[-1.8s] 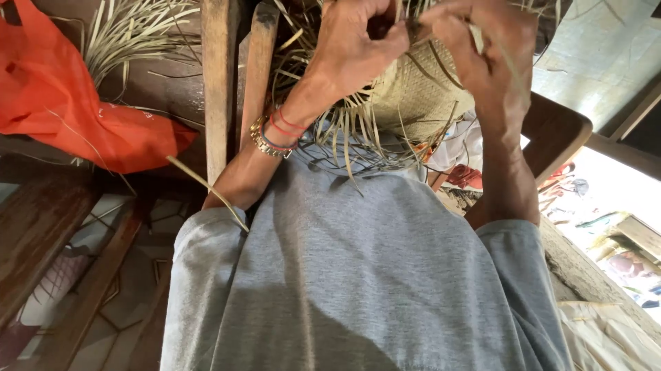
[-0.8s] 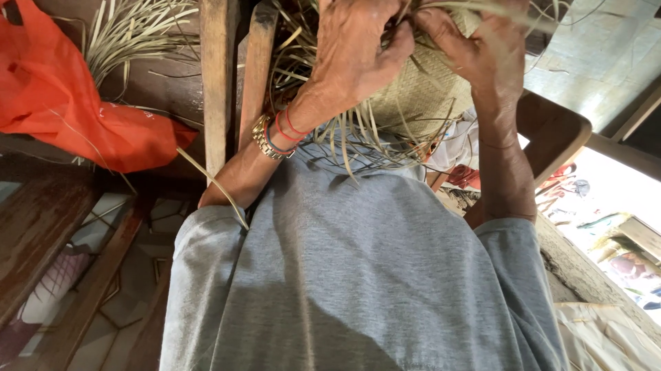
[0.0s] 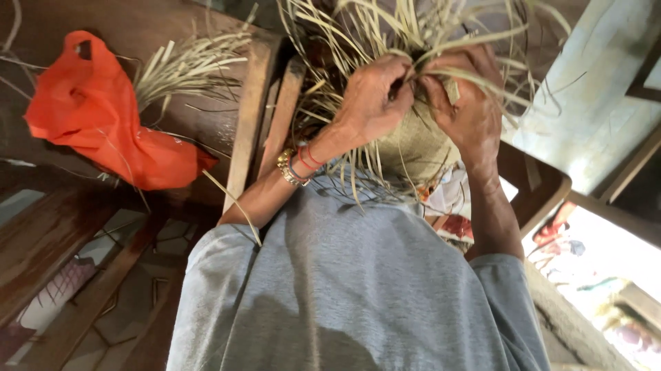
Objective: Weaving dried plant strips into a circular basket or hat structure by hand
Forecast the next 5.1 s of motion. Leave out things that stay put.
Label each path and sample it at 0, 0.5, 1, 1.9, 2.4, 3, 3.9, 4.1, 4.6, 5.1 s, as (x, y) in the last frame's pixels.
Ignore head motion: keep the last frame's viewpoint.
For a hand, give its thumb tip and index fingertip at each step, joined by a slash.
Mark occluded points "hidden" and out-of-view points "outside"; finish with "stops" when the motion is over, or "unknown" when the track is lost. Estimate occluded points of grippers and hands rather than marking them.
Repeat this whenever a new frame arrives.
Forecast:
left hand: (398, 90)/(410, 89) (402, 92)/(411, 89) (402, 94)/(412, 93) (408, 97)/(412, 104) (412, 94)/(401, 109) (412, 91)/(403, 105) (407, 95)/(411, 101) (412, 93)/(413, 100) (413, 95)/(408, 101) (417, 94)/(413, 101)
right hand: (427, 71)/(431, 65) (430, 76)/(439, 62) (440, 80)/(453, 65) (440, 85)/(436, 75) (434, 83)/(430, 78) (435, 80)/(427, 78) (436, 95)/(438, 86) (434, 102)/(443, 103) (431, 104)/(434, 110) (436, 101)/(437, 106)

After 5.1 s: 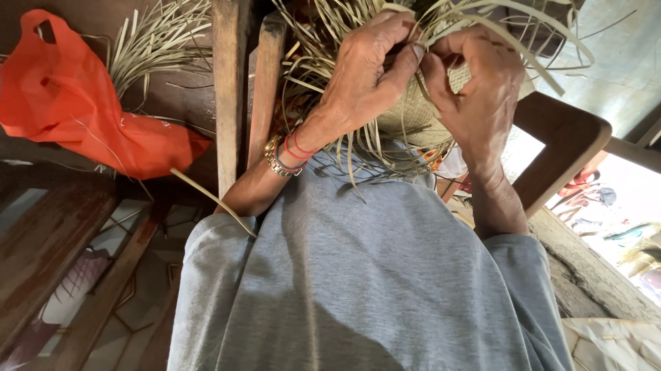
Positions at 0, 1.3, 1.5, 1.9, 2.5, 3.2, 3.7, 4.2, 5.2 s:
left hand: (413, 46)/(408, 56) (410, 51)/(408, 58) (409, 48)/(402, 58) (401, 42)/(382, 58) (411, 33)/(375, 60) (409, 44)/(390, 63) (412, 50)/(387, 67) (412, 52)/(394, 68) (419, 61)/(395, 70)
right hand: (439, 51)/(441, 58) (434, 56)/(446, 57) (436, 59)/(437, 61) (449, 47)/(439, 47) (439, 25)/(429, 20) (427, 50)/(434, 42) (422, 70)/(431, 70) (438, 81)/(434, 76) (440, 88)/(453, 79)

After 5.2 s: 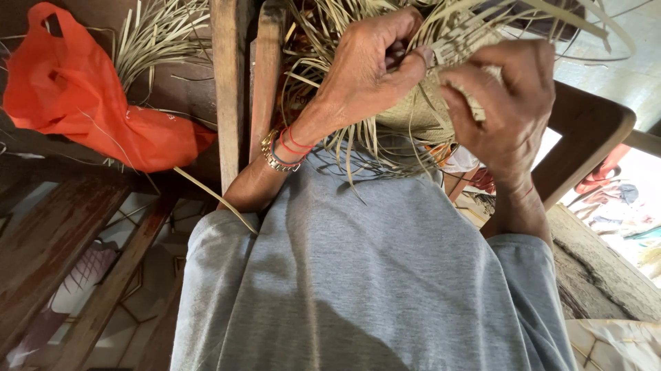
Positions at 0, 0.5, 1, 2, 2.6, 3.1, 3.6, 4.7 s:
partly woven straw basket: (436, 64) (460, 42) (435, 39) (427, 32) (426, 34) (431, 32) (437, 30) (428, 26)
left hand: (422, 50)/(396, 60) (451, 69)/(468, 81) (393, 82)/(414, 46) (419, 57)/(414, 69) (408, 60)/(421, 39) (397, 65)/(416, 61) (397, 43)/(409, 45) (413, 20)/(398, 46)
right hand: (444, 78)/(459, 69) (475, 86)/(487, 86) (428, 111)/(427, 71) (462, 64)/(455, 45) (448, 56)/(445, 46) (499, 45)/(449, 31) unknown

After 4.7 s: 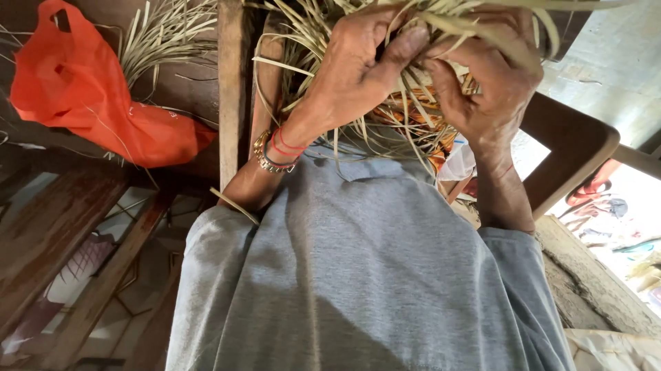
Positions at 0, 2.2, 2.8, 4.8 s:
partly woven straw basket: (434, 36) (433, 41) (430, 44) (448, 40)
left hand: (420, 30)/(405, 54) (422, 7)/(414, 18) (398, 41)/(388, 51) (410, 39)/(419, 41)
right hand: (429, 49)/(437, 42) (465, 88)/(446, 76) (438, 42)/(436, 35) (497, 174)/(525, 181)

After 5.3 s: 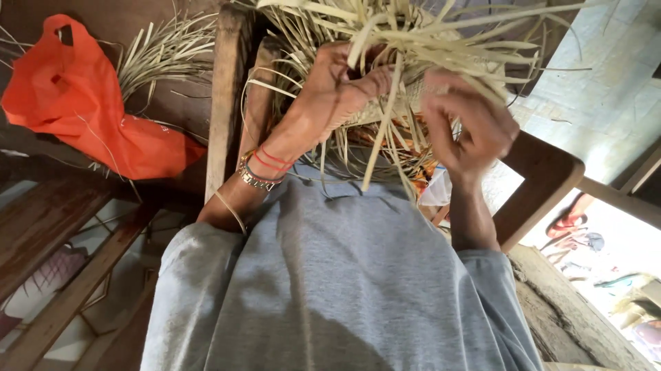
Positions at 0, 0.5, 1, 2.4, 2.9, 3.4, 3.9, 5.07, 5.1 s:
partly woven straw basket: (418, 72) (380, 74) (366, 72) (369, 84) (360, 85) (357, 93) (358, 95) (360, 85) (360, 84)
left hand: (380, 84)/(361, 51) (345, 74)/(342, 65) (334, 79)/(331, 70) (331, 81)/(305, 68) (330, 71)/(302, 62) (313, 88)/(303, 97) (311, 94)/(310, 82) (297, 110)/(269, 86) (282, 109)/(259, 85)
right hand: (432, 95)/(427, 100) (358, 65)/(357, 58) (336, 72)/(340, 62) (349, 83)/(342, 74) (370, 135)/(374, 119) (340, 81)/(342, 69) (320, 80)/(319, 77) (314, 93)/(318, 83) (314, 94)/(317, 85)

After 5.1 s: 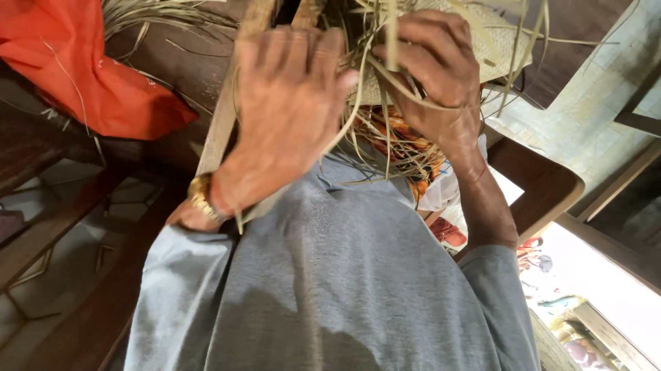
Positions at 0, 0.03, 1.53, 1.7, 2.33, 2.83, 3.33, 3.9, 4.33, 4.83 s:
left hand: (359, 67)/(333, 33) (345, 62)/(326, 26) (363, 73)/(372, 68) (377, 66)/(381, 68) (385, 65)/(384, 60) (388, 67)/(387, 66) (393, 68)/(390, 67) (402, 67)/(397, 61) (390, 65)/(393, 64) (385, 59)/(400, 66)
right hand: (372, 55)/(381, 44) (371, 57)/(380, 46) (379, 70)/(369, 67) (401, 62)/(386, 58) (405, 73)/(399, 51) (411, 60)/(421, 54) (410, 50)/(421, 51) (424, 72)/(424, 80) (423, 68)/(421, 61) (410, 70)/(415, 69)

